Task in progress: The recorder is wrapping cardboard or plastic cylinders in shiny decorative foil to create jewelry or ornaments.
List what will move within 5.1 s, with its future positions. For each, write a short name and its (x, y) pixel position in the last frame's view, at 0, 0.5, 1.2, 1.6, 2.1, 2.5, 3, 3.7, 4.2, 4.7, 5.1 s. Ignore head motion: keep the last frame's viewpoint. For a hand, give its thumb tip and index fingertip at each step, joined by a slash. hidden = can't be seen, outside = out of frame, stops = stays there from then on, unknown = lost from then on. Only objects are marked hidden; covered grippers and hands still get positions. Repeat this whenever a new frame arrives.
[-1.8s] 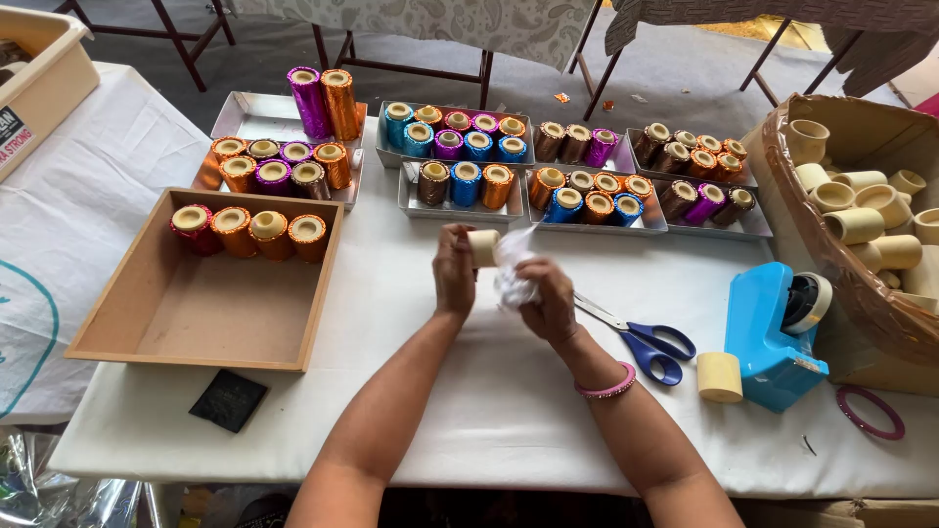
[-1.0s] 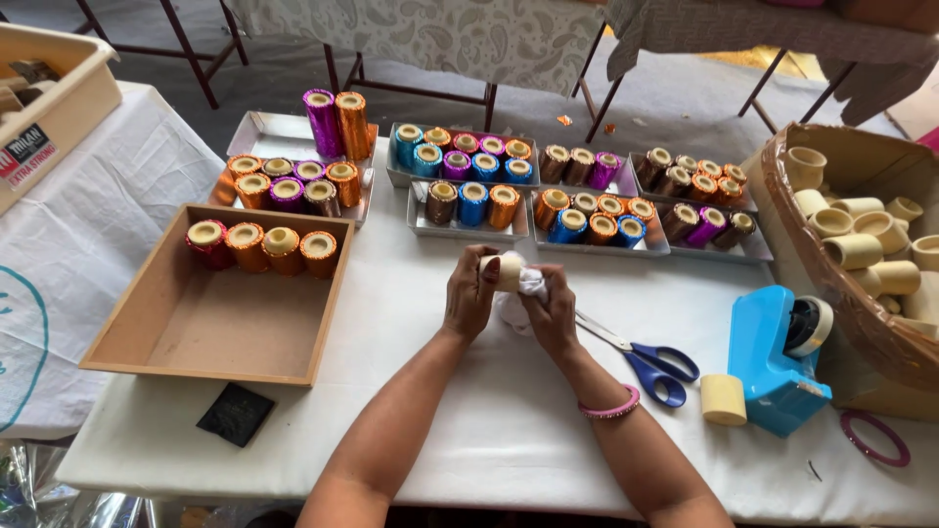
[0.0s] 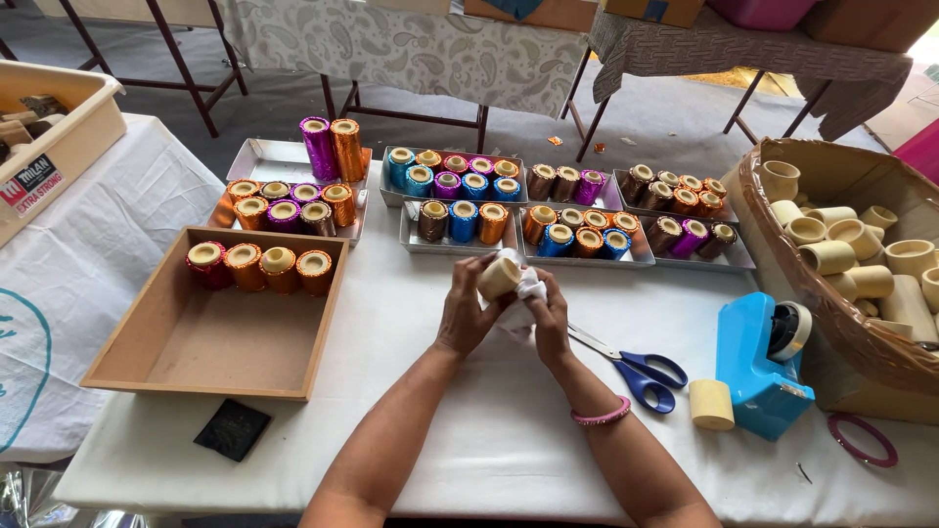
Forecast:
small cream cylinder: (499, 277) (505, 290) (493, 290) (495, 293) (506, 300) (505, 294) (497, 287) (491, 295) (496, 299) (504, 297) (511, 295)
white wiping cloth: (522, 296) (531, 297) (515, 267) (519, 268) (529, 258) (532, 258) (545, 266) (509, 285) (507, 282) (503, 279) (520, 323)
left hand: (513, 294)/(490, 255) (515, 308)/(495, 273) (510, 308)/(499, 271) (512, 308)/(501, 274) (507, 315)/(507, 279) (508, 313)/(507, 276) (519, 299)/(488, 267) (477, 269)/(486, 285) (487, 281)/(487, 279) (465, 273)/(489, 276) (510, 293)/(504, 282)
right hand: (528, 297)/(524, 271) (537, 280)/(527, 270) (502, 312)/(506, 292) (504, 307)/(508, 292) (522, 295)/(523, 277) (521, 292)/(523, 276) (530, 289)/(535, 275) (502, 314)/(503, 297) (500, 309)/(503, 281) (485, 329)/(476, 303) (528, 284)/(516, 288)

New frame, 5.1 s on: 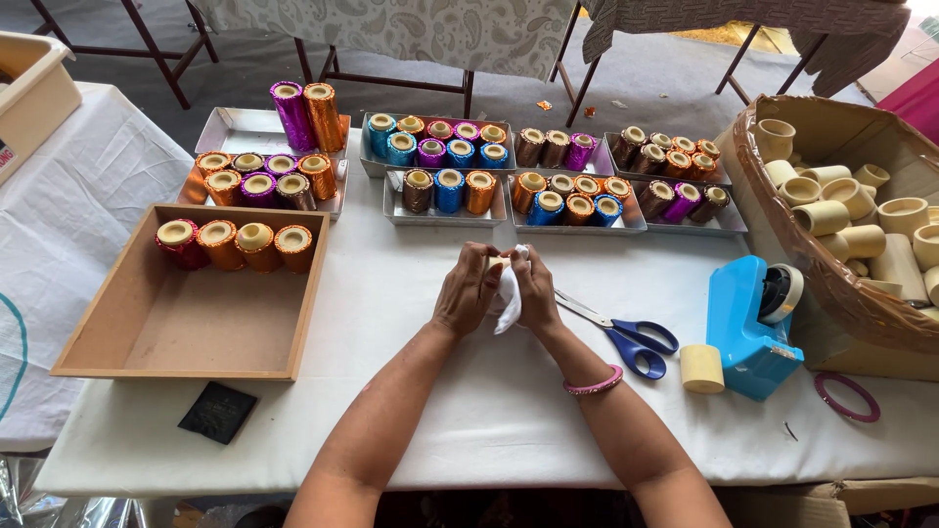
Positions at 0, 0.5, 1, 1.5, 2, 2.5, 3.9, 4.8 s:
small cream cylinder: (499, 265) (461, 260) (488, 276) hidden hidden hidden (468, 268) (469, 268)
white wiping cloth: (509, 293) (507, 255) (501, 302) (489, 256) (492, 261) (496, 266) (488, 257) (487, 302)
left hand: (498, 263)/(492, 252) (435, 237)/(456, 240) (475, 247)/(484, 261) (462, 244)/(479, 250) (457, 246)/(480, 247) (475, 249)/(485, 263) (446, 240)/(467, 254) (448, 236)/(460, 253)
right hand: (516, 254)/(505, 258) (492, 292)/(491, 293) (507, 266)/(501, 260) (468, 295)/(472, 281) (470, 302)/(468, 295) (486, 287)/(488, 270) (485, 281)/(475, 262) (485, 289)/(480, 279)

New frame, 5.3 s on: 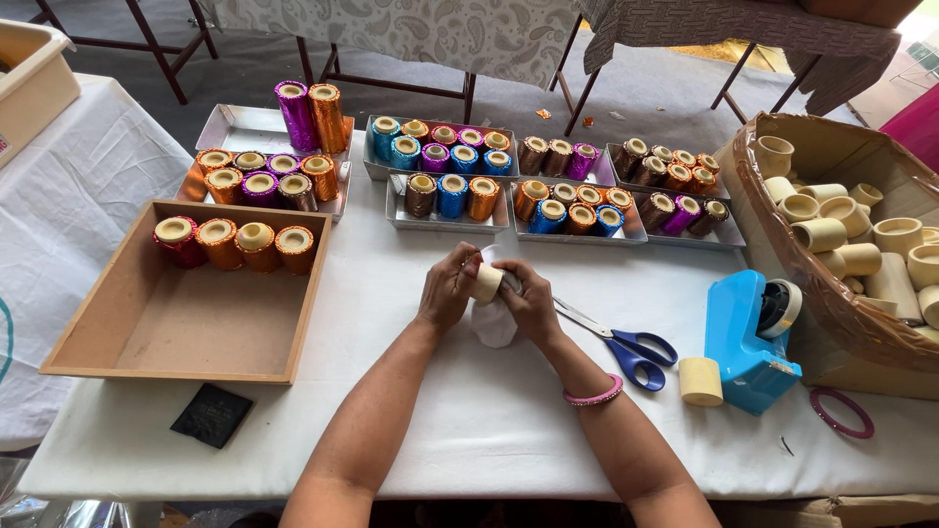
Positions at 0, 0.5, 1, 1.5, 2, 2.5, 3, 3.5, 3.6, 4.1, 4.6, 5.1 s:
small cream cylinder: (486, 282) (489, 277) (489, 277) (487, 258) (476, 271) (493, 280) (504, 262) (472, 264) (472, 267) (504, 265) (483, 275) (490, 279)
white wiping cloth: (496, 308) (496, 300) (501, 303) (502, 295) (507, 258) (501, 284) (513, 295) (503, 279) (507, 258) (520, 289) (504, 297) (504, 292)
left hand: (476, 254)/(477, 260) (480, 254)/(477, 255) (485, 256)/(477, 257) (490, 253)/(483, 239) (458, 238)/(474, 261) (477, 250)/(483, 251) (512, 276)/(495, 247) (453, 240)/(463, 251) (454, 238)/(466, 254) (512, 277)/(493, 248) (468, 246)/(474, 260) (481, 256)/(481, 263)
right hand: (497, 284)/(496, 266) (506, 278)/(503, 260) (507, 272)/(514, 254) (506, 278)/(518, 253) (500, 285)/(497, 263) (510, 278)/(504, 261) (544, 249)/(515, 254) (501, 283)/(504, 256) (503, 284)/(504, 252) (527, 257)/(527, 253) (496, 297)/(498, 288) (499, 283)/(497, 258)

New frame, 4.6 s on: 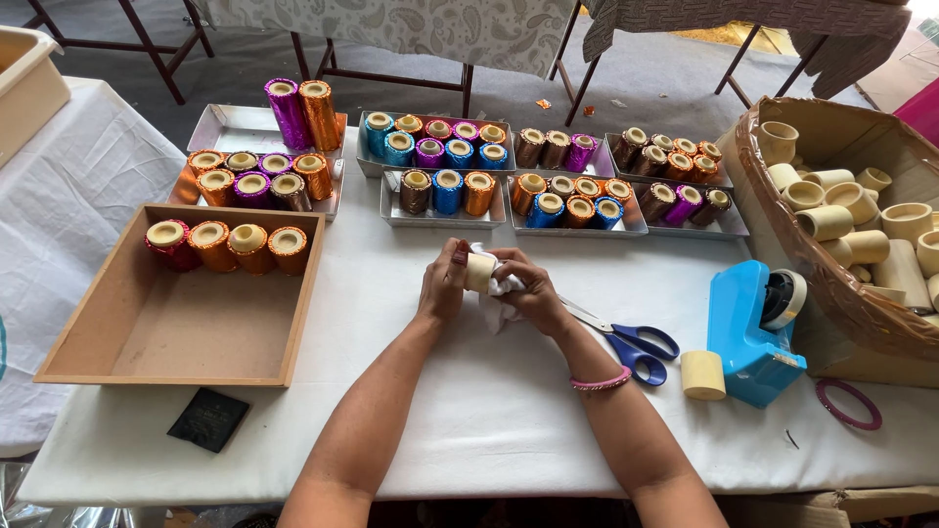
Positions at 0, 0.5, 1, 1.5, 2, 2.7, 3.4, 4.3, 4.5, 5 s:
small cream cylinder: (478, 271) (485, 276) (498, 265) (488, 263) (482, 262) (487, 262) (487, 269) (479, 258) (484, 271) (479, 270)
white wiping cloth: (500, 293) (499, 289) (511, 271) (502, 247) (491, 259) (511, 281) (506, 255) (496, 257) (497, 273) (495, 264)
left hand: (462, 242)/(469, 257) (475, 253)/(476, 259) (501, 283)/(500, 246) (484, 276)/(490, 245) (480, 272)/(478, 244) (501, 281)/(477, 242) (490, 282)/(490, 249) (489, 262)/(485, 238) (476, 250)/(494, 256) (479, 248)/(489, 238)
right hand: (492, 294)/(493, 285) (494, 280)/(491, 255) (518, 265)/(505, 257) (507, 272)/(497, 257) (495, 281)/(492, 262) (515, 260)/(503, 247) (502, 271)/(506, 252) (491, 277)/(500, 254) (499, 266)/(508, 250) (492, 288)/(495, 261)

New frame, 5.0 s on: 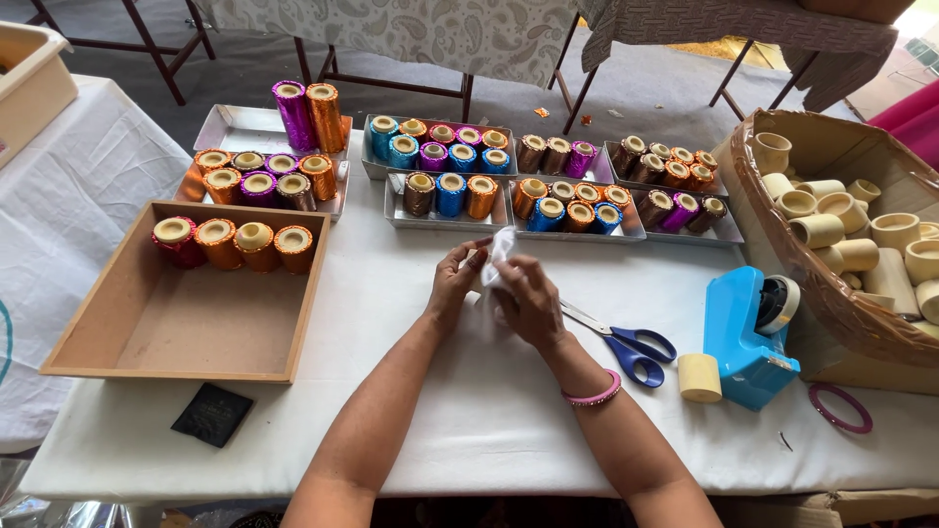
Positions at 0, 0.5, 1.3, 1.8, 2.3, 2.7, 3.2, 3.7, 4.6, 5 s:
white wiping cloth: (497, 267) (489, 289) (504, 265) (503, 267) (489, 280) (489, 281) (504, 272) (500, 273) (487, 280) (493, 262)
left hand: (482, 251)/(491, 242) (476, 250)/(491, 245) (477, 249)/(480, 246) (486, 252)/(489, 248) (472, 246)/(482, 247) (473, 248)/(479, 249) (476, 248)/(479, 250) (465, 247)/(478, 253) (467, 241)/(477, 243) (469, 249)/(459, 252)
right hand: (494, 291)/(498, 264) (477, 306)/(479, 284) (494, 280)/(501, 257) (497, 278)/(506, 255) (477, 297)/(482, 282) (476, 298)/(482, 280) (502, 275)/(511, 255) (495, 280)/(506, 263) (478, 283)/(489, 272) (486, 288)/(479, 261)

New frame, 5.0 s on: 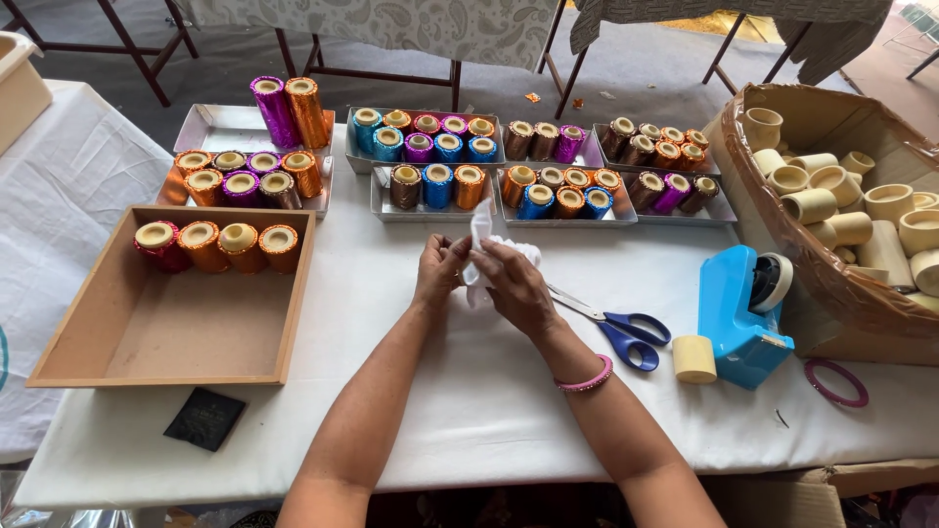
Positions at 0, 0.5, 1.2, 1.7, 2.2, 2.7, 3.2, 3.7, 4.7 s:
small cream cylinder: (474, 247) (478, 247) (493, 260) (478, 251) (464, 241) (476, 256) (471, 253) (474, 246) (478, 260)
white wiping cloth: (487, 254) (504, 270) (514, 266) (491, 242) (501, 253) (494, 251) (497, 271) (494, 279) (486, 285)
left hand: (464, 241)/(455, 244) (486, 257)/(473, 229) (503, 269)/(483, 244) (481, 269)/(482, 244) (488, 247)/(453, 220) (495, 271)/(474, 237) (490, 263)/(465, 233) (468, 236)/(463, 241) (463, 234)/(471, 235)
right hand: (481, 280)/(473, 253) (507, 251)/(498, 244) (516, 258)/(514, 239) (499, 274)/(494, 257) (504, 272)/(501, 251) (487, 279)/(488, 247) (504, 272)/(507, 248) (498, 270)/(497, 251) (491, 279)/(486, 249)

